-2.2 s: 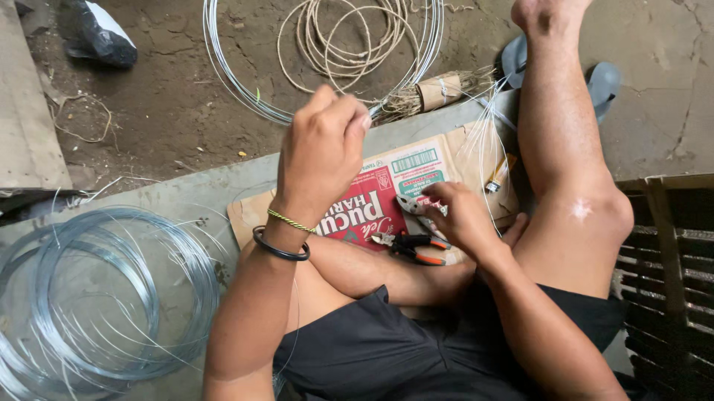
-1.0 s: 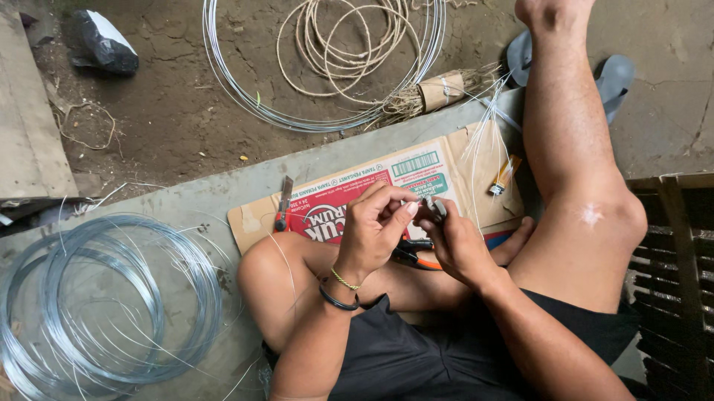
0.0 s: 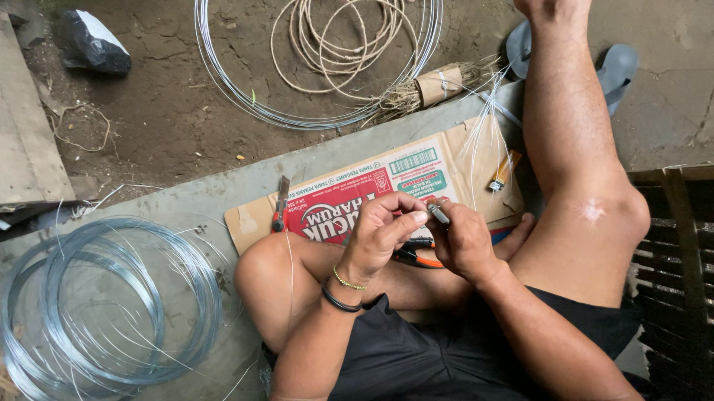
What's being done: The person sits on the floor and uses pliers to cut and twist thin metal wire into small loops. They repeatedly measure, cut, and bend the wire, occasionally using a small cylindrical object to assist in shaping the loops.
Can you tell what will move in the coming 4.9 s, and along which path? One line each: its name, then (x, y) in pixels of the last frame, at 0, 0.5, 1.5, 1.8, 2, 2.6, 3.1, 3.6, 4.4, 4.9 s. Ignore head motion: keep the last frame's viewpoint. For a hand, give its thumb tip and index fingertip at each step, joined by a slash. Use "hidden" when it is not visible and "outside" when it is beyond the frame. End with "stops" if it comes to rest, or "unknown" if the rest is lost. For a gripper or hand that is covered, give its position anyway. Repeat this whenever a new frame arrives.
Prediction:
black-handled metal pliers: (440, 219) (440, 217) (436, 213) (439, 217) (441, 217) (444, 217) (458, 240) (447, 226) (446, 221) (431, 219)
thin piece of silver wire: (301, 223) (307, 242) (299, 225) (310, 237) (316, 240) (321, 247) (326, 260) (337, 278) (294, 273) (396, 289)
left hand: (420, 216)/(424, 214) (418, 213)/(424, 214) (416, 205)/(416, 203) (417, 209)/(418, 200) (419, 212)/(422, 203) (426, 217)/(426, 208) (439, 247)/(439, 234) (430, 225)/(425, 218) (433, 222)/(426, 223) (400, 214)/(404, 212)
right hand: (427, 220)/(434, 204) (427, 215)/(436, 195) (425, 227)/(431, 208) (434, 231)/(438, 206) (436, 229)/(440, 200) (442, 223)/(444, 204) (436, 238)/(467, 228) (434, 228)/(436, 209) (436, 227)/(440, 208) (423, 224)/(428, 202)

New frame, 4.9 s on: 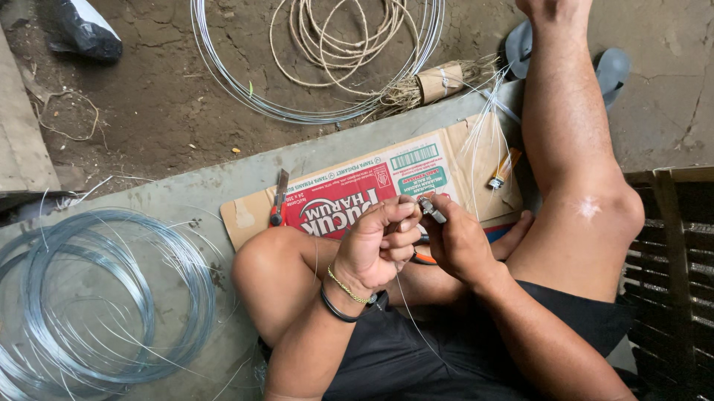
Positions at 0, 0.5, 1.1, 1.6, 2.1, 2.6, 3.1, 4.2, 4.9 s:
black-handled metal pliers: (434, 214) (435, 212) (445, 226) (451, 226) (452, 228) (418, 210) (437, 218) (437, 218) (428, 205)
thin piece of silver wire: (398, 284) (304, 258) (326, 254) (330, 254) (306, 280) (397, 280) (409, 274) (415, 297) (366, 253)
left hand: (404, 208)/(408, 207) (411, 205)/(410, 207) (426, 230)/(431, 217) (439, 225)/(436, 218) (443, 229)/(436, 230) (404, 199)/(407, 202) (431, 208)/(428, 212) (442, 226)/(451, 231) (395, 201)/(406, 206)
right hand: (425, 219)/(432, 196) (427, 218)/(433, 196) (443, 236)/(445, 208) (431, 230)/(442, 210) (424, 231)/(452, 205) (418, 215)/(423, 195) (450, 197)/(447, 197) (467, 215)/(468, 212) (428, 225)/(425, 191)

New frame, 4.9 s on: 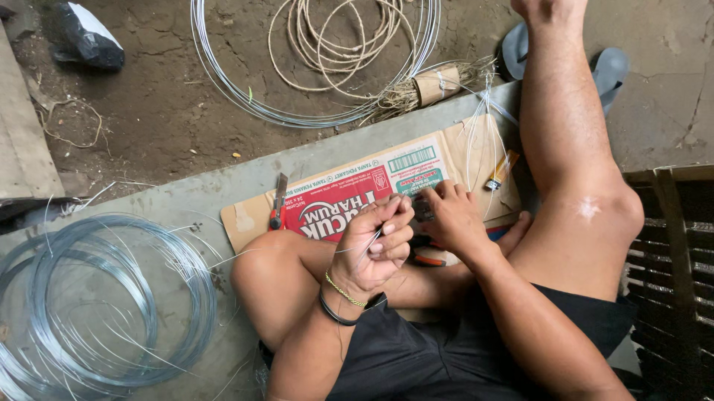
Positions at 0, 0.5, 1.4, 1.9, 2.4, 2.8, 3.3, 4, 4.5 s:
black-handled metal pliers: (424, 206) (415, 209) (434, 207) (435, 209) (439, 214) (436, 214) (421, 192) (433, 199) (433, 199)
thin piece of silver wire: (363, 254) (332, 258) (403, 290) (409, 293) (412, 297) (412, 297) (398, 293) (454, 257) (524, 189)
left hand: (391, 202)/(402, 207) (383, 199)/(393, 207) (420, 214)/(423, 221) (422, 215)/(422, 220) (427, 220)/(425, 226) (426, 221)/(426, 225) (418, 216)/(423, 223) (472, 236)/(473, 239) (461, 232)/(461, 234)
right hand: (426, 225)/(423, 192) (419, 219)/(428, 211) (427, 219)/(428, 195) (432, 219)/(433, 203) (430, 223)/(436, 215) (421, 222)/(422, 198) (421, 213)/(427, 178) (518, 160)/(508, 168) (609, 120)/(596, 133)

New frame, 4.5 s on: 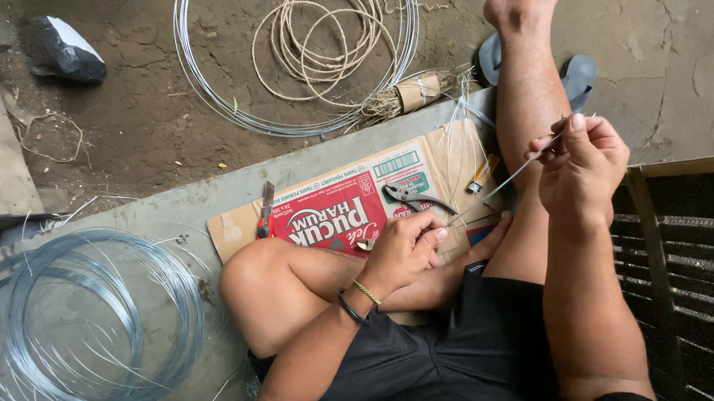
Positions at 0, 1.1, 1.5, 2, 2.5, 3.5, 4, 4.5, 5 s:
orange-and-black wire cutters: (376, 246) (376, 246) (376, 246) (376, 246) (395, 250) (422, 229) (422, 231) (419, 232) (412, 232)
thin piece of silver wire: (502, 186) (485, 174) (488, 153) (395, 119) (383, 114) (423, 145) stops
left hand: (444, 231)/(445, 233) (420, 264)/(416, 274) (413, 243)/(416, 246) (381, 193)/(389, 194) (379, 195)/(385, 194) (402, 205)/(403, 204) (405, 207)/(404, 204) (402, 207)/(402, 205) (396, 206)/(396, 203)
right hand: (577, 116)/(567, 129) (524, 115)/(521, 125) (539, 98)/(527, 105) (415, 231)/(415, 213) (405, 262)/(399, 236) (421, 244)/(412, 218) (419, 246)/(410, 219) (412, 248)/(409, 222) (392, 246)/(399, 222)

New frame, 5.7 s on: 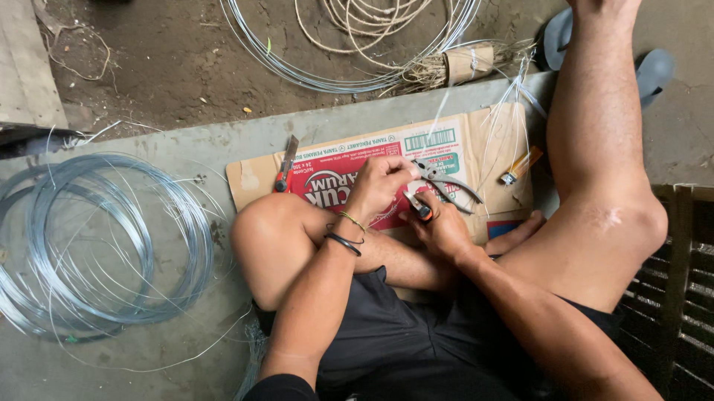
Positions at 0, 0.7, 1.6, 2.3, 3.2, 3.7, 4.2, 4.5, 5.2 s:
thin piece of silver wire: (440, 111) (487, 85) (516, 121) (474, 114) (529, 38) outside outside (529, 37) (557, 126)
left hand: (416, 172)/(417, 174) (426, 179)/(425, 176) (386, 182)/(377, 133) (375, 198)/(382, 148) (385, 184)/(384, 177) (386, 176)/(386, 168) (381, 158)/(372, 144) (373, 153)/(365, 143) (374, 166)/(364, 152)
right hand: (402, 216)/(415, 200) (443, 200)/(441, 183) (493, 182)/(496, 188) (475, 90)/(482, 83) (470, 17)/(485, 0) (572, 61)/(610, 41) (619, 115)/(669, 94) (561, 175)/(598, 155) (526, 164)/(550, 148)

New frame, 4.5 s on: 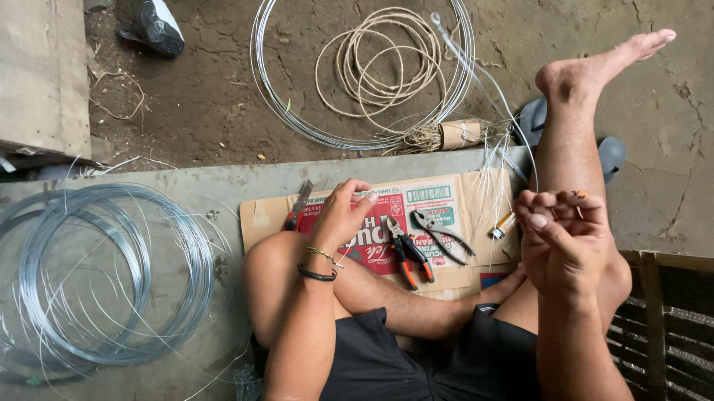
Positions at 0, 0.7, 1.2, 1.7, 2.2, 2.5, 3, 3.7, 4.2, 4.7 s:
thin piece of silver wire: (508, 109) (533, 181) (448, 176) (525, 171) (490, 154) (481, 164) (465, 183) (440, 210) (436, 276) (406, 248)
left hand: (374, 197)/(366, 188) (374, 209)/(364, 196) (373, 205)/(364, 191) (374, 209)/(365, 197) (372, 211)/(365, 197) (372, 210)/(363, 196) (365, 207)/(354, 188) (412, 191)/(423, 221) (394, 183)/(423, 193) (402, 192)/(427, 187)
right hand: (540, 220)/(569, 204) (509, 212)/(529, 199) (426, 261)/(444, 237) (479, 236)/(496, 215) (477, 182)/(486, 170) (448, 129)/(448, 114) (481, 84)/(481, 85) (463, 200)/(450, 203) (417, 232)/(415, 235) (405, 231)/(402, 222)

